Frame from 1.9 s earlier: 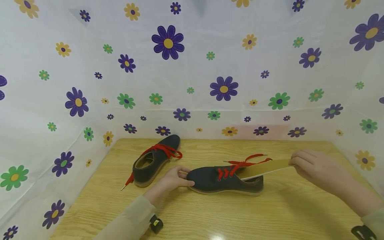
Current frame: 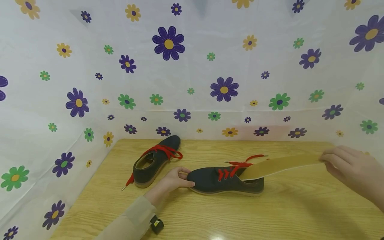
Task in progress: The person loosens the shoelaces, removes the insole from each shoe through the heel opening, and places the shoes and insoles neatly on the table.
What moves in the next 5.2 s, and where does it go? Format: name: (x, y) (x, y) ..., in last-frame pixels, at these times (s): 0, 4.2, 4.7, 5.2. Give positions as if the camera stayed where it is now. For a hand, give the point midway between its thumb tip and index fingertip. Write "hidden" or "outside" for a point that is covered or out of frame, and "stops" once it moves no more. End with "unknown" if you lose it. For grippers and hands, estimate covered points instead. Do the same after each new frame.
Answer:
tan insole: (283, 163) hidden (348, 194) (348, 194)

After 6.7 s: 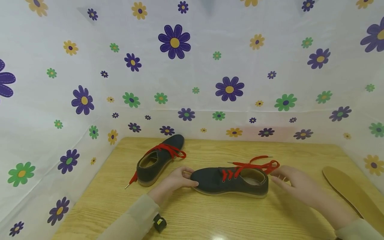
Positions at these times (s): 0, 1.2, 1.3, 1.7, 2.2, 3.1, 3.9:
navy shoe with red laces: (229, 182) (229, 182) (229, 181) (232, 178) (241, 176) (258, 169) (266, 167)
left hand: (190, 175) (190, 173) (190, 172) (192, 165) (201, 158) (223, 152) (244, 160)
right hand: (259, 173) (255, 173) (254, 172) (257, 173) (263, 176) (275, 181) (271, 181)

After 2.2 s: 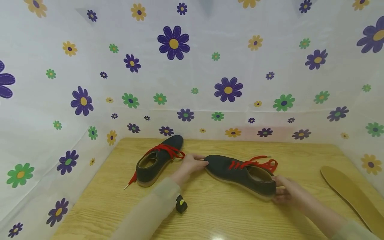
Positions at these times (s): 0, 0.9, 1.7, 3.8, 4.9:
navy shoe with red laces: (240, 176) (257, 169) (265, 167) (261, 164) (262, 163)
left hand: (200, 158) (222, 153) (243, 160) (241, 156) (221, 147)
right hand: (262, 176) (273, 181) (270, 181) unknown

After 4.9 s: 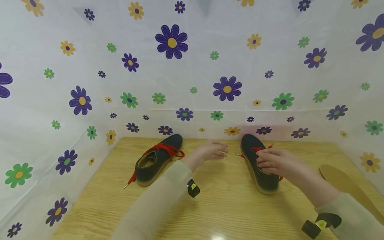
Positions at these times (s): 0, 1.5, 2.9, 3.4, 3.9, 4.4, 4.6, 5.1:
left hand: (220, 146) (180, 139) (142, 140) (138, 150) (140, 156) (144, 162) stops
right hand: (249, 152) (208, 153) (177, 163) (168, 168) (163, 169) (158, 171) (156, 173) (158, 169)

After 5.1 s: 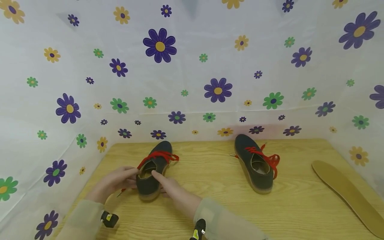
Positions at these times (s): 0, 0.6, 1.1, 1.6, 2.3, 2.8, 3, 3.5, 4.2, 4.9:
navy shoe with red laces: (154, 169) (159, 169) (164, 169) (166, 167) (180, 169) (186, 180) (191, 183) (200, 191) (206, 198) (206, 200)
left hand: (138, 170) (144, 169) (151, 170) (152, 164) (157, 157) (159, 167) (161, 174) (165, 189) (169, 205) (166, 206)
right hand: (152, 174) (158, 173) (168, 173) (174, 169) (192, 171) (206, 176) (212, 176) (220, 177) (223, 176) (225, 176)

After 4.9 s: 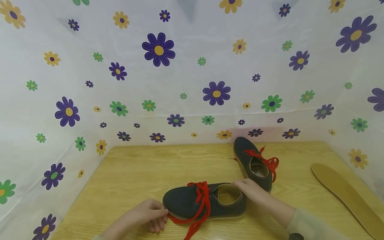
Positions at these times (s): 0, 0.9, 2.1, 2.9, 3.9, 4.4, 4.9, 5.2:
left hand: (164, 209) (163, 192) (167, 193) stops
right hand: (224, 179) (220, 176) (198, 181) (197, 184) (205, 181) (205, 178) (203, 185) (204, 180)

